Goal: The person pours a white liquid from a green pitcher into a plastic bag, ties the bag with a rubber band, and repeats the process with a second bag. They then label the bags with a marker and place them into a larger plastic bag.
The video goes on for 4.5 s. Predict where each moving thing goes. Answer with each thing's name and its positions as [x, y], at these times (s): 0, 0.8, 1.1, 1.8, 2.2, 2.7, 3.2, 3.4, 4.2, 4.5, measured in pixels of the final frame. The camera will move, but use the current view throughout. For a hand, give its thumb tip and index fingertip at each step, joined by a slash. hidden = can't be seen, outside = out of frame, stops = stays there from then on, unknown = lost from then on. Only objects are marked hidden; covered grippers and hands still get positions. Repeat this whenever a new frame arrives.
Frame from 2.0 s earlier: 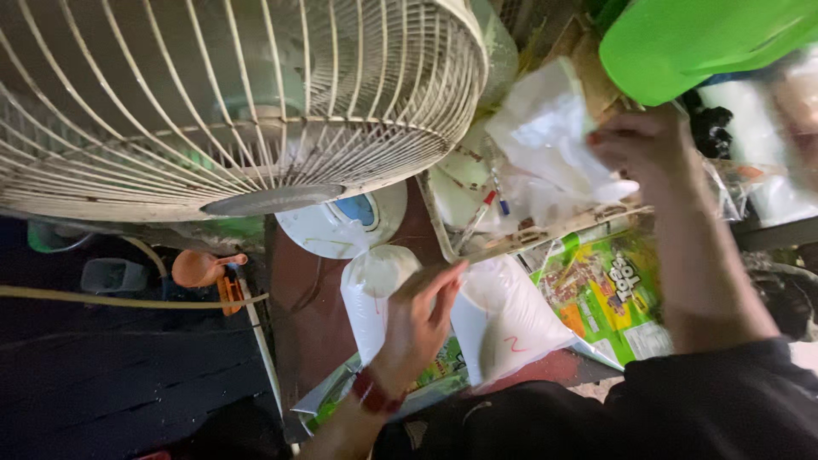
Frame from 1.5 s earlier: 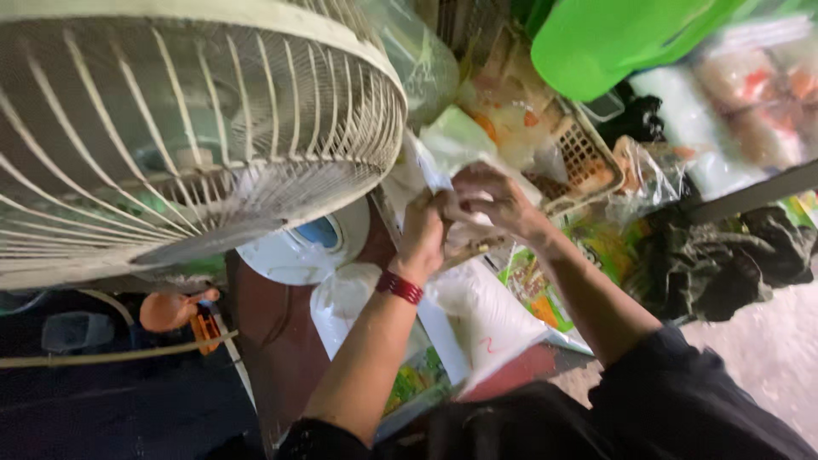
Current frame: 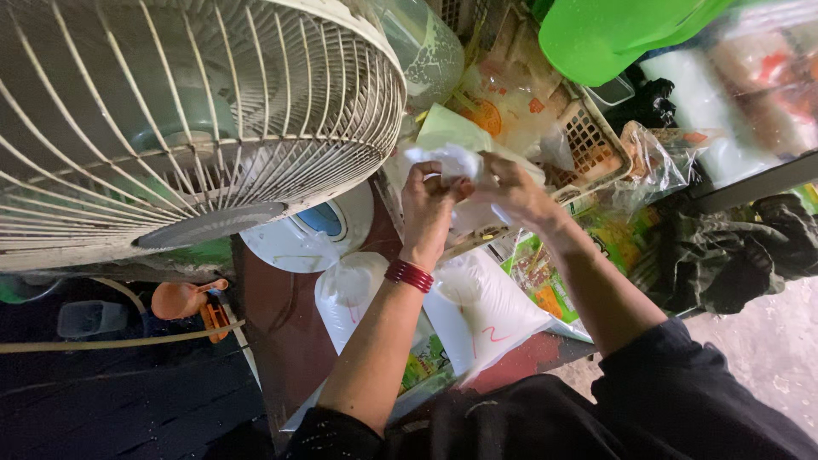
translucent white plastic carrier bag: [454, 181] [401, 246] [413, 284] [362, 380] [357, 399] [334, 409] [296, 435] [269, 396] [292, 336] [344, 332]
tied bag of white liquid: [351, 296] [351, 296] [351, 296] [351, 296] [351, 296] [361, 313] [363, 324] [378, 335] [443, 408] [405, 362]
left hand: [458, 183]/[442, 166] [364, 313]/[353, 286] [378, 353]/[339, 314] [392, 452]/[339, 384] [377, 453]/[350, 427] [315, 449]/[279, 416] [269, 398]/[276, 381] [262, 365]/[227, 320] [348, 341]/[342, 261] [371, 392]/[344, 306]
right hand: [470, 186]/[462, 161] [442, 235]/[438, 220] [390, 351]/[384, 346] [381, 442]/[392, 434] [374, 412]/[388, 407] [355, 279]/[350, 259] [331, 262]/[332, 258] [392, 272]/[394, 280] [551, 393]/[542, 366] [473, 298]/[470, 268]

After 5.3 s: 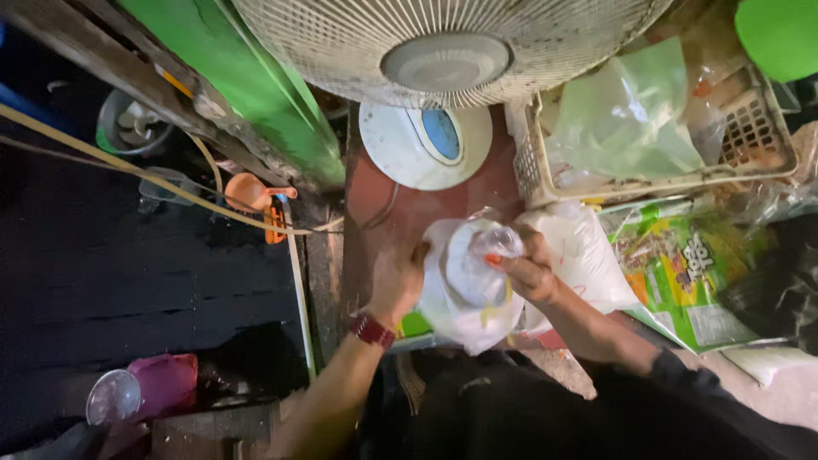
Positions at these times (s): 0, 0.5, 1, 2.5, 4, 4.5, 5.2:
translucent white plastic carrier bag: [463, 291] [430, 279] [421, 288] [456, 292] [411, 310] [442, 320] [422, 320]
tied bag of white liquid: [476, 275] [466, 265] [441, 286] [483, 294] [438, 318] [470, 329] [460, 329]
tied bag of white liquid: [578, 258] [578, 258] [578, 258] [581, 268] [587, 293] [694, 342] [423, 287]
left hand: [427, 243]/[426, 238] [410, 255]/[391, 241] [376, 260]/[375, 243] [415, 289]/[422, 259] [369, 323]/[384, 298] [389, 313]/[403, 303] [439, 309]/[402, 286]
right hand: [488, 268]/[490, 262] [494, 284]/[492, 274] [486, 322]/[499, 311] [550, 232]/[561, 219] [602, 264]/[598, 247] [724, 326]/[741, 299] [472, 226]/[476, 218]

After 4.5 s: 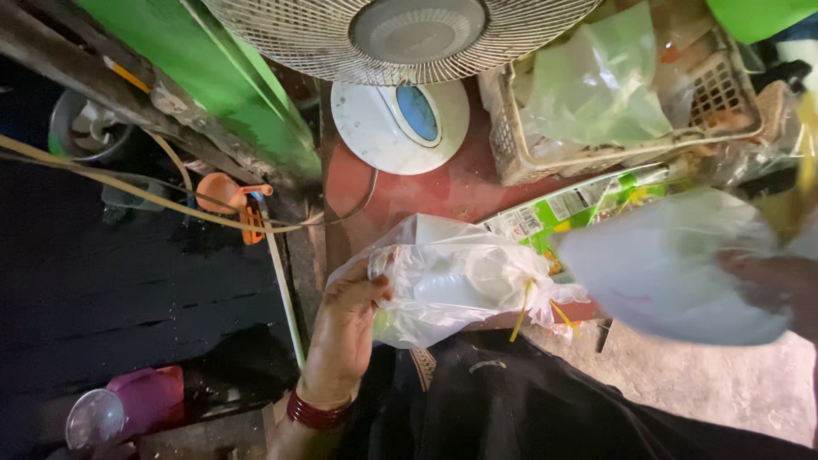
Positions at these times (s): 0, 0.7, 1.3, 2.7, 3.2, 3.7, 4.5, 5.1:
translucent white plastic carrier bag: [435, 281] [414, 290] [423, 291] [380, 285] [485, 291] [506, 293] [481, 263] [482, 277]
tied bag of white liquid: [463, 284] [453, 292] hidden [338, 279] hidden hidden [430, 250] [433, 277]
tied bag of white liquid: [671, 268] [424, 228] [439, 228] [435, 269] hidden hidden hidden [529, 272]
left hand: [382, 279]/[395, 269] [430, 278]/[391, 258] [414, 278]/[404, 269] [277, 336]/[290, 304] [397, 263]/[421, 213] [434, 280]/[437, 225] [369, 239]/[397, 208] [382, 284]/[377, 233]
right hand: [696, 262]/[710, 236] [456, 191]/[460, 181] [482, 208]/[476, 198] [500, 230]/[483, 251] [687, 280]/[545, 226] [470, 285]/[487, 281] [442, 282]/[426, 268] [565, 302]/[533, 299]

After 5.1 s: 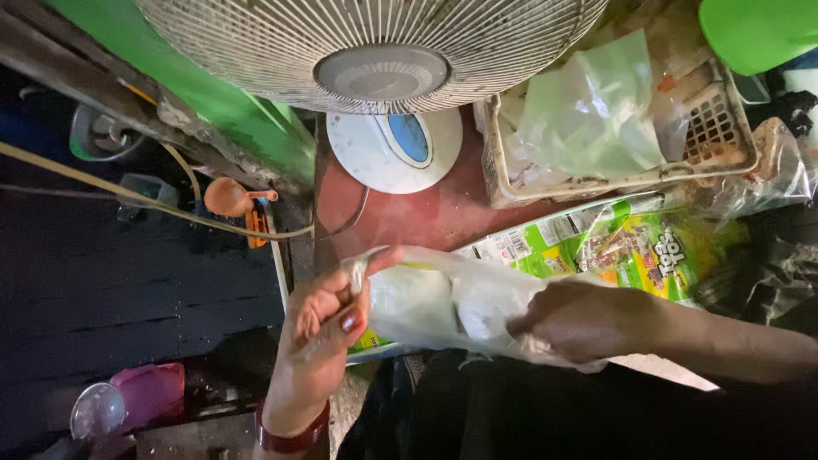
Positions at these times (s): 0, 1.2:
translucent white plastic carrier bag: [460, 307] [701, 363]
left hand: [351, 317]/[350, 266] outside/[636, 316]
right hand: [549, 332]/[517, 327] outside

